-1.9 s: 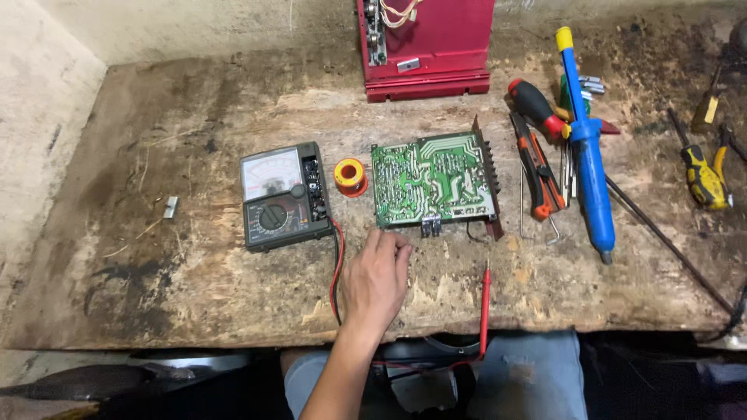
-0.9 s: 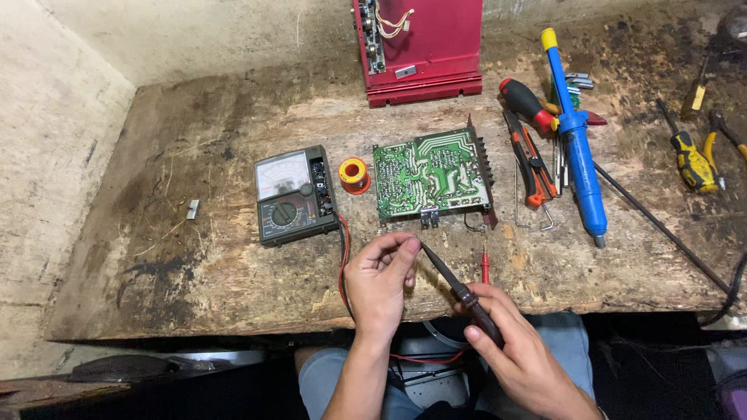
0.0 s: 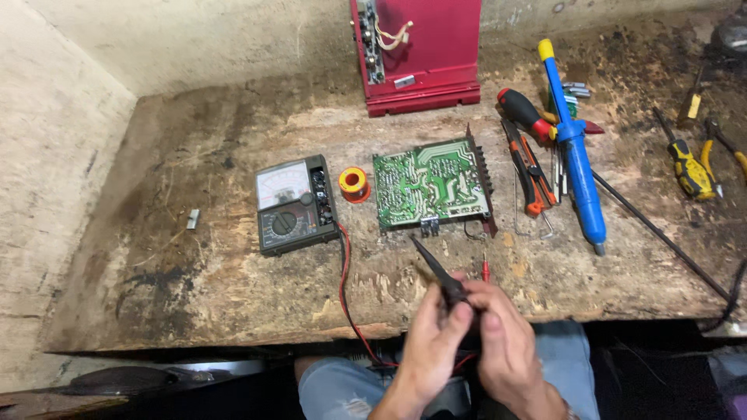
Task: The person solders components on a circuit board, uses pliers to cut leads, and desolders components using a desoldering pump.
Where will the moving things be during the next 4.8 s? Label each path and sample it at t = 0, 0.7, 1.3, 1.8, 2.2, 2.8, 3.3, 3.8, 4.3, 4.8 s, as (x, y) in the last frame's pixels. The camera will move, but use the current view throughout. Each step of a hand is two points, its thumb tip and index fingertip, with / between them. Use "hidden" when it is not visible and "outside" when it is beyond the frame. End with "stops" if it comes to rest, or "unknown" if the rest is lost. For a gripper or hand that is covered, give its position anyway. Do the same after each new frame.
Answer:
dark-handled needle-nose pliers: (452, 288) (406, 256) (402, 218) (410, 215) (410, 215) (420, 217) (425, 218) stops
orange and black utility knife: (528, 170) (520, 153) (468, 144) (417, 178) (412, 173) hidden hidden hidden hidden hidden
small black electronic component: (412, 237) (390, 200) (376, 166) (388, 161) (389, 159) (407, 158) (414, 157) (417, 160) stops
left hand: (467, 310)/(464, 276) (431, 254)/(421, 272) (423, 219)/(422, 228) (433, 218)/(432, 226) (432, 218)/(428, 228) (445, 217)/(434, 229) (452, 220)/(438, 230) (452, 221)/(438, 232) (455, 220)/(443, 231) (456, 228)/(441, 240)
right hand: (492, 317)/(468, 305) (519, 167)/(539, 161) (449, 151)/(453, 122) (415, 192)/(406, 164) (419, 193)/(410, 162) (434, 170)/(427, 145) (445, 165)/(438, 142) (445, 169)/(432, 145) (446, 168)/(437, 147) (469, 154)/(463, 118)

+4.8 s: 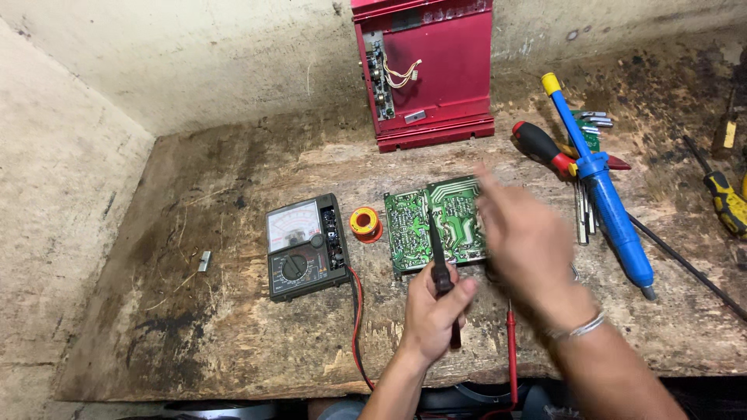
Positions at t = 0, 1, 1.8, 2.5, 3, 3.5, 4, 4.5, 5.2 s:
dark-handled needle-nose pliers: (441, 274) (443, 273) (443, 275) (447, 272) (449, 279) (456, 289) (443, 283) (420, 286) (434, 299)
orange and black utility knife: hidden (455, 216) (464, 221) (477, 223) (479, 219) (502, 232) (518, 238) (528, 236) (514, 248)
small black electronic component: (430, 210) (433, 206) (433, 210) (442, 205) (447, 214) (458, 221) hidden hidden (474, 250)
left hand: (472, 283)/(456, 292) (473, 276)/(457, 288) (477, 280)/(460, 290) (479, 277)/(462, 279) (484, 283)/(458, 290) (492, 298)/(478, 287) (480, 291)/(432, 286) (454, 296)/(413, 289) (443, 304)/(422, 314)
right hand: (482, 202)/(473, 166) (459, 213)/(450, 201) (458, 218)/(449, 200) (467, 215)/(459, 198) (470, 212)/(461, 198) (470, 225)/(473, 214) (495, 235)/(482, 228) (505, 221)/(491, 221) (482, 256)/(474, 247)

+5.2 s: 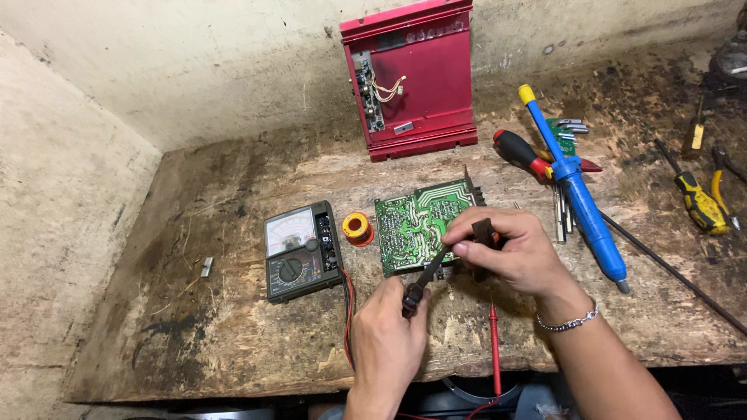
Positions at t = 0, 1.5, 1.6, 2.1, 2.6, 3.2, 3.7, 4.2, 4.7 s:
dark-handled needle-nose pliers: (416, 292) (291, 297) (296, 294) (332, 278) (403, 237) (413, 244) (389, 234) (406, 204) (415, 207)
orange and black utility knife: (484, 241) (533, 223) (533, 223) (533, 223) (533, 223) (533, 223) (522, 204) (515, 190) (490, 152)
small black electronic component: hidden hidden hidden hidden (450, 184) (449, 184) (416, 164) (385, 145) (408, 142)
left hand: (425, 296)/(404, 306) (307, 290)/(315, 299) (311, 291)/(319, 301) (351, 278)/(355, 284) (414, 255)/(419, 256) (419, 263)/(417, 259) (410, 242)/(398, 224) (431, 198)/(424, 205) (444, 214)/(431, 213)
right hand: (454, 249)/(447, 241) (382, 314)/(363, 312) (374, 320)/(356, 315) (381, 272)/(380, 276) (455, 189)/(452, 176) (448, 193)/(457, 181) (497, 164)/(502, 152) (519, 215)/(523, 186) (490, 163)/(483, 146)

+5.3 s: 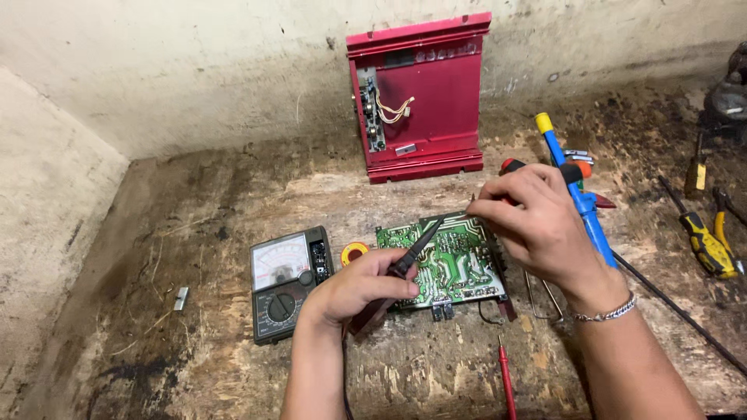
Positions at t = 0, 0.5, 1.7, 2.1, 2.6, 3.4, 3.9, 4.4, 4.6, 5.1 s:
dark-handled needle-nose pliers: (400, 267) (400, 271) (436, 268) (448, 259) (457, 264) (458, 266) (463, 269) (458, 269) (461, 269) (463, 275)
orange and black utility knife: (543, 182) (539, 190) (506, 220) (503, 227) (500, 236) (521, 227) (516, 250) (530, 240) (516, 245) (541, 252)
small black electronic component: (444, 218) (447, 220) (469, 206) (438, 188) (451, 192) (459, 195) (466, 197) (460, 194) (465, 195) (467, 200)
left hand: (421, 290)/(415, 281) (417, 294)/(411, 289) (458, 299)/(450, 285) (475, 267)/(457, 274) (482, 274)/(467, 275) (482, 282)/(464, 280) (486, 285)/(466, 282) (486, 283)/(464, 282) (486, 285)/(465, 283) (488, 291)/(467, 287)
right hand: (483, 209)/(476, 213) (466, 217)/(461, 224) (473, 211)/(468, 215) (520, 192)/(501, 170) (474, 216)/(461, 191) (496, 211)/(485, 189) (486, 217)/(480, 217) (501, 208)/(493, 189) (487, 217)/(481, 208) (518, 187)/(511, 193)

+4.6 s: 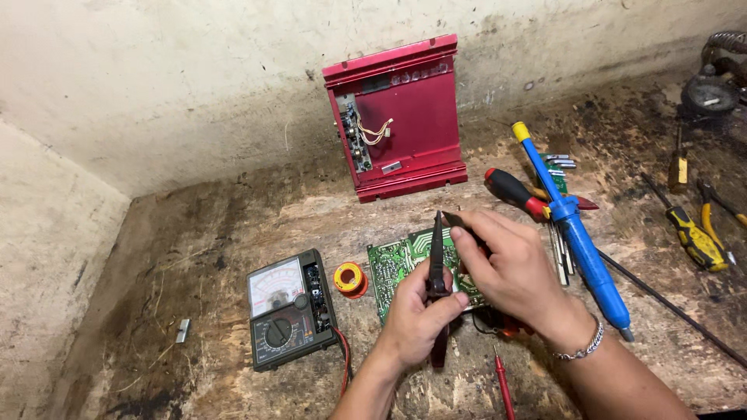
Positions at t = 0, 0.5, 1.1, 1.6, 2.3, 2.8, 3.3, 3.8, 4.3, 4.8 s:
dark-handled needle-nose pliers: (437, 283) (437, 289) (438, 286) (440, 286) (439, 288) (436, 286) (438, 294) (419, 375) stops
orange and black utility knife: (487, 257) (511, 260) (487, 261) (492, 261) (486, 261) (529, 244) stops
small black electronic component: (439, 211) (441, 215) (442, 213) (444, 213) (444, 215) (444, 215) (461, 223) (491, 195) (436, 242) (425, 252)
left hand: (465, 297)/(445, 297) (468, 303)/(448, 301) (467, 299)/(447, 295) (467, 298)/(447, 297) (469, 301)/(447, 300) (465, 303)/(445, 301) (463, 325)/(468, 290) (434, 407)/(426, 361) (438, 277)/(428, 254) (426, 262)/(423, 256)
right hand: (456, 232)/(452, 223) (486, 200)/(482, 205) (453, 234)/(452, 230) (459, 231)/(455, 224) (456, 232)/(455, 229) (474, 204)/(462, 198) (472, 206)/(468, 207) (496, 193)/(501, 193) (441, 243)/(440, 238) (430, 248)/(428, 248)

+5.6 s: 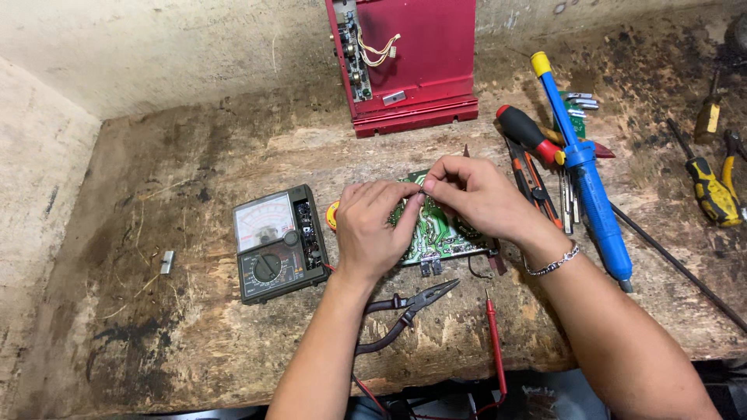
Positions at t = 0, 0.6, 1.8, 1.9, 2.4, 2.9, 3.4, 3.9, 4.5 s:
blue desoldering pump with yellow cap: (584, 169) (584, 169) (616, 293) (609, 385) outside (381, 286) (411, 155) (377, 166) (393, 176)
small black electronic component: (421, 189) hidden hidden hidden hidden hidden (443, 171) (431, 186) (448, 200)
left hand: (419, 194)/(421, 191) (421, 204)/(421, 201) (600, 403)/(586, 323) outside/(584, 384) outside (423, 311)/(416, 309) (448, 176)/(431, 176) (425, 185)/(425, 179) (440, 195)/(441, 192)
right hand: (430, 185)/(428, 194) (438, 176)/(432, 191) (617, 305)/(693, 247) outside outside/(505, 377) (421, 236)/(430, 229) (455, 179)/(446, 165) (440, 190)/(462, 159) (461, 204)/(486, 194)

